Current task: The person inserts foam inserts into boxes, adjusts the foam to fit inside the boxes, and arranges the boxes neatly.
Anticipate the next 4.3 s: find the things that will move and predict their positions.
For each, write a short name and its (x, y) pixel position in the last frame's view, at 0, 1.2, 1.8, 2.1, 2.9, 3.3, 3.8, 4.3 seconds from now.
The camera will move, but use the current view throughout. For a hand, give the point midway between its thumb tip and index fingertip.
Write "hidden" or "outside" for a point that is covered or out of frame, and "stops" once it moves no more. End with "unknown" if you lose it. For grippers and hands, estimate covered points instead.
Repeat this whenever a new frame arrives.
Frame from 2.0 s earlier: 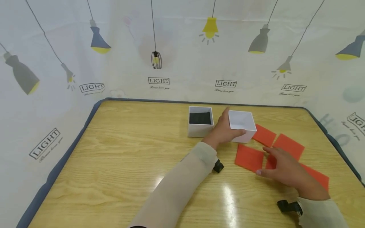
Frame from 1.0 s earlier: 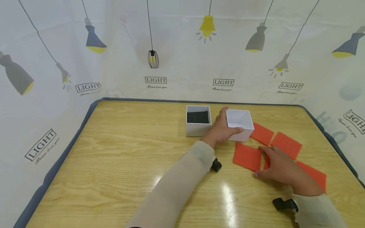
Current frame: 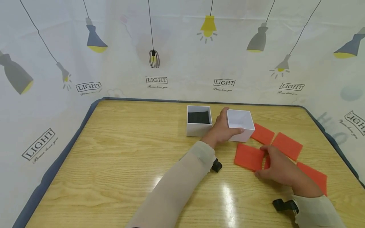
red foam sheet: (249, 157) (252, 156) (255, 154) (256, 148) (250, 127) (248, 120) (242, 118) (241, 119)
right hand: (253, 159) (257, 154) (259, 153) (260, 149) (256, 127) (254, 121) (248, 118) (244, 119)

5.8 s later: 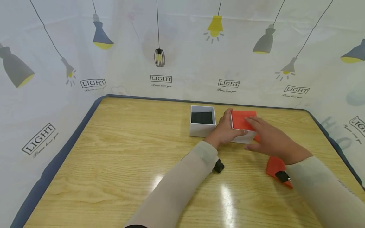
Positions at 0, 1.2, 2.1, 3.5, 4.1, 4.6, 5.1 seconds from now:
red foam sheet: (244, 120) (243, 121) (242, 122) (239, 125) (241, 124) stops
right hand: (242, 133) (240, 136) (237, 139) (230, 132) (257, 131) (278, 143) (287, 148)

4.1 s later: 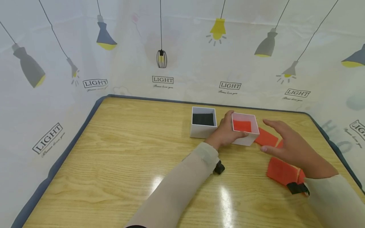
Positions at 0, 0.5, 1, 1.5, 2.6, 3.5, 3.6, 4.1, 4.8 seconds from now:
red foam sheet: (282, 172) (282, 172) (282, 172) (282, 172) (282, 172) (284, 170) (285, 170) (284, 164) (275, 162)
right hand: (258, 133) (279, 145) (287, 151) (291, 155) (285, 172) (286, 171) (286, 170) (283, 165) (273, 161)

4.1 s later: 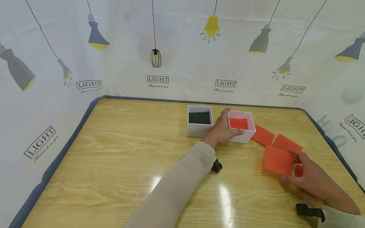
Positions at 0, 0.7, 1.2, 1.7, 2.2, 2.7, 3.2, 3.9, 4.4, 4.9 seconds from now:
red foam sheet: (278, 161) (268, 159) (267, 153) (261, 138) (253, 125) (247, 120) (242, 120) stops
right hand: (279, 161) (270, 158) (268, 151) (264, 137) (255, 125) (249, 120) (244, 120) (241, 120) (243, 128) (238, 135)

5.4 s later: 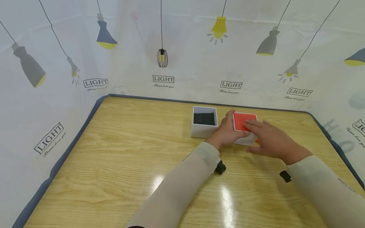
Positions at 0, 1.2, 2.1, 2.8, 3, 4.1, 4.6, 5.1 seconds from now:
right hand: (243, 137) (242, 135) (237, 136) (257, 124) (267, 124) (322, 159) (321, 165) (314, 178)

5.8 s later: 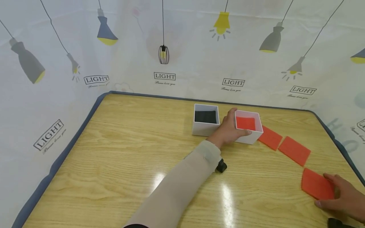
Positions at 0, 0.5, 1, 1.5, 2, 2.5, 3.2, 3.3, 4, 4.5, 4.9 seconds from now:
red foam sheet: (318, 186) (317, 185) (320, 178) (317, 168) (300, 160) (283, 139) (264, 124) (262, 122) (252, 117) (249, 118) (247, 119)
right hand: (312, 183) (310, 182) (316, 176) (309, 165) (291, 157) (277, 138) (261, 124) (258, 123) (249, 119) (246, 119) (246, 117)

